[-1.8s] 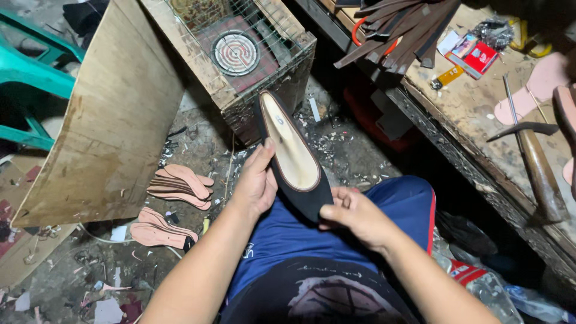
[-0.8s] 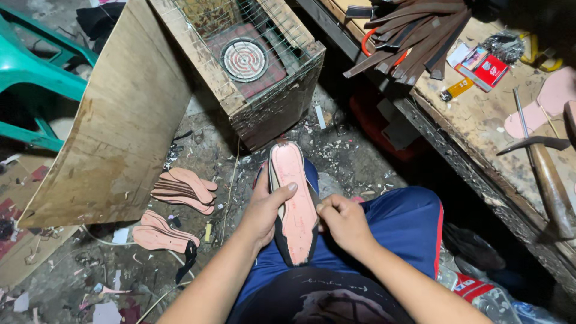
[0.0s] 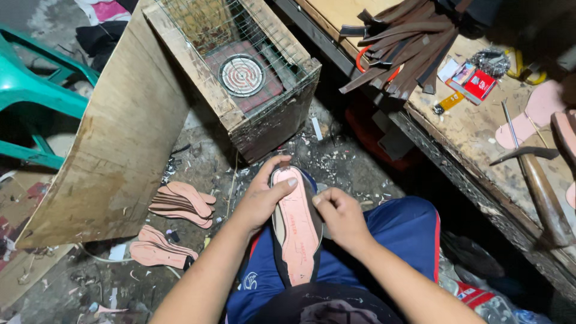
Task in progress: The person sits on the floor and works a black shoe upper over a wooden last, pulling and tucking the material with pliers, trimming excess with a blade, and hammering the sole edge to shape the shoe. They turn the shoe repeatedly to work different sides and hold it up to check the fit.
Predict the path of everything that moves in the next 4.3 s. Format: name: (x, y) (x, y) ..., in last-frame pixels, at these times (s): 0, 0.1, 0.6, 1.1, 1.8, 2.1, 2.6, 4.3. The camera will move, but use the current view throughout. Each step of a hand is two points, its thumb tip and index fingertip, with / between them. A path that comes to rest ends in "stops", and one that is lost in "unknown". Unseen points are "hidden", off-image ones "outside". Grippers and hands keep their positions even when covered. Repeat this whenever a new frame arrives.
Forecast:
black shoe on wooden last: (296, 225) (297, 226) (298, 226) (303, 228) (311, 211) (293, 189) (293, 175) (232, 85)
left hand: (295, 183)/(293, 159) (297, 182)/(295, 159) (284, 171)/(288, 161) (284, 163)/(291, 165) (317, 209)/(302, 149) (297, 190)/(267, 127) (262, 198)/(292, 169) (214, 87)/(218, 92)
right hand: (316, 201)/(314, 204) (318, 198)/(316, 199) (299, 173)/(300, 165) (304, 166)/(308, 163) (327, 199)/(325, 177) (350, 236)/(351, 204) (301, 209)/(294, 195) (387, 263)/(390, 255)

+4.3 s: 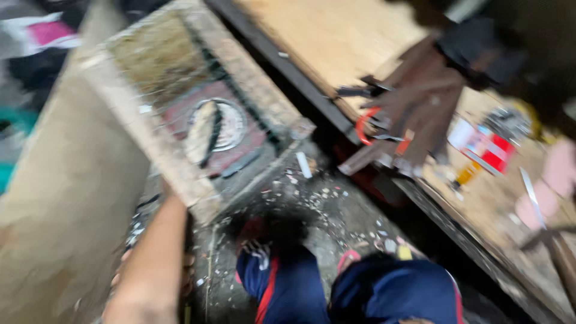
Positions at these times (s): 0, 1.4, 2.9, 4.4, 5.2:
black shoe on wooden last: (203, 133) (163, 193) outside (285, 320) (276, 291)
thin metal blade tool: (532, 198) (547, 163) outside outside (535, 235)
left hand: (181, 140)/(187, 141) (192, 187)/(173, 167) (261, 288)/(270, 273) (268, 281)/(273, 271) (280, 296)/(240, 234)
right hand: (391, 323)/(393, 312) (505, 178)/(506, 173) outside outside/(325, 319) (486, 254)/(504, 253)

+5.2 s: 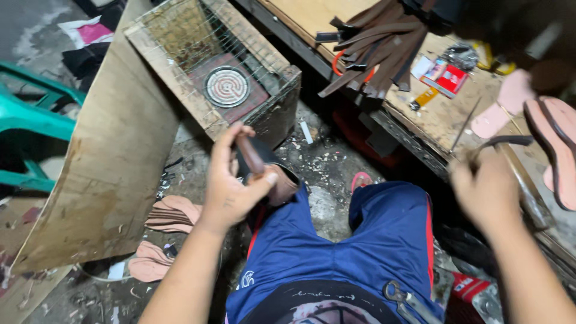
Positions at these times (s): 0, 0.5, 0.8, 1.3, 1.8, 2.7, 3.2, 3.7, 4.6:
black shoe on wooden last: (268, 173) (280, 165) (271, 157) (300, 179) (326, 199) (282, 148) (297, 168) (299, 154) (290, 163)
grey-handled pliers: (407, 302) (398, 302) (421, 265) (349, 238) (364, 232) (309, 156) (339, 195) (331, 169) (318, 192)
left hand: (271, 177)/(240, 128) (294, 178)/(264, 122) (276, 147)/(251, 102) (313, 193)/(293, 143) (331, 210)/(322, 165) (289, 146)/(272, 100) (307, 181)/(291, 130) (307, 163)/(285, 109) (297, 167)/(274, 116)
right hand: (446, 164)/(464, 165) (397, 311)/(382, 287) (409, 294)/(387, 257) (349, 262)/(339, 254) (356, 254)/(360, 229) (299, 166)/(305, 160) (329, 205)/(315, 207) (321, 183)/(321, 172) (312, 205)/(311, 191)

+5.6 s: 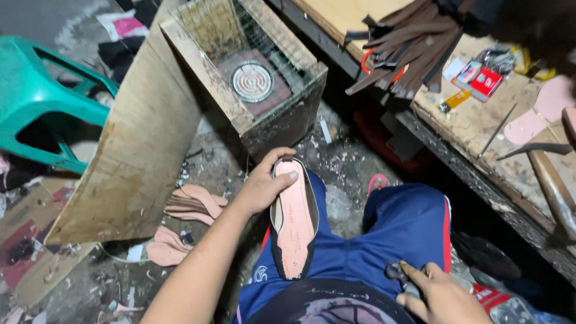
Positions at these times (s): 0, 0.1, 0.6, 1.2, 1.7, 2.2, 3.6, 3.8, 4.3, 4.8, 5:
black shoe on wooden last: (292, 219) (295, 224) (306, 227) (324, 231) (297, 217) (314, 227) (342, 209) (350, 203) (348, 205) (354, 207) (353, 207)
grey-handled pliers: (405, 283) (402, 289) hidden hidden hidden hidden (410, 299) (410, 299) (410, 299) (386, 268) (354, 248)
left hand: (293, 176)/(293, 151) (292, 176)/(298, 160) (309, 177)/(317, 167) (321, 224)/(316, 189) (295, 217)/(288, 191) (309, 223)/(316, 204) (301, 225)/(305, 228) (313, 224)/(301, 198) (319, 214)/(320, 194) (319, 222)/(325, 205) (318, 225)/(326, 208)
right hand: (396, 295)/(398, 262) (395, 299)/(397, 268) (320, 173)/(320, 169) (351, 198)/(327, 189) (331, 222)/(330, 212) (340, 206)/(327, 185) (384, 237)/(375, 205) (396, 212)/(387, 188) (381, 237)/(392, 210) (370, 262)/(366, 252) (346, 255)/(351, 235)

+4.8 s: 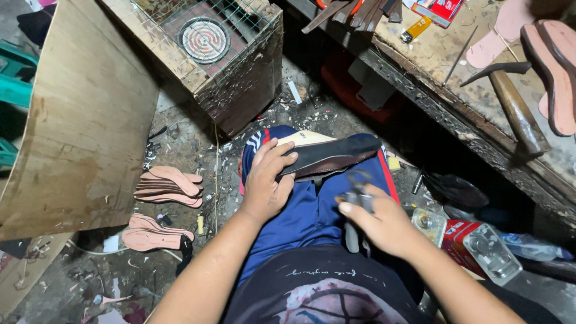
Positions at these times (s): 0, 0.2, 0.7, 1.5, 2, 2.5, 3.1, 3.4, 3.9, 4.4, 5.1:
black shoe on wooden last: (324, 155) (323, 154) (322, 153) (326, 148) (330, 150) (334, 157) (337, 156) stops
grey-handled pliers: (357, 202) (325, 190) (314, 181) (313, 178) (344, 170) (340, 182) (359, 177) (358, 173) (363, 172) stops
left hand: (291, 176)/(294, 157) (289, 179)/(295, 160) (288, 175)/(292, 155) (302, 163)/(300, 136) (308, 168)/(303, 138) (305, 170)/(306, 143) (327, 171)/(325, 139) (324, 166)/(320, 138) (339, 159)/(337, 137) (341, 160)/(336, 137) (346, 157)/(334, 139)
right hand: (345, 207)/(341, 199) (322, 205)/(326, 186) (310, 188)/(317, 175) (316, 196)/(325, 190) (347, 184)/(358, 178) (344, 201)/(351, 187) (358, 194)/(369, 181) (357, 188)/(363, 169) (354, 191)/(359, 166) (361, 191)/(365, 169) (360, 189)/(368, 177)

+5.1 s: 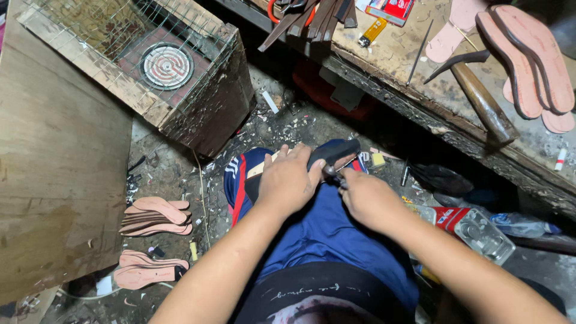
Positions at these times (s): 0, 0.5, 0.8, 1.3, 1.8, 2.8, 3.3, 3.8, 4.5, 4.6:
black shoe on wooden last: (313, 162) (314, 161) (315, 165) (304, 177) (303, 175) (303, 172) (314, 173) (298, 168) (280, 181) (295, 178)
grey-handled pliers: (337, 178) (340, 185) (366, 243) stops
wooden-handled hammer: (480, 97) (480, 97) (480, 97) (477, 99) (364, 173) (325, 185) (445, 111) (478, 117) stops
left hand: (320, 165)/(307, 149) (325, 161)/(309, 150) (329, 163)/(309, 156) (306, 187)/(306, 158) (307, 183)/(312, 166) (277, 188)/(285, 166) (325, 190)/(321, 152) (267, 170)/(256, 146) (258, 197)/(240, 168) (270, 194)/(261, 163)
right hand: (340, 195)/(346, 181) (344, 203)/(350, 186) (383, 215)/(390, 187) (461, 129)/(476, 120) (357, 197)/(369, 194) (322, 208)/(335, 200) (431, 139)/(453, 129) (392, 179)/(400, 158) (309, 200)/(310, 175) (334, 233)/(339, 196)

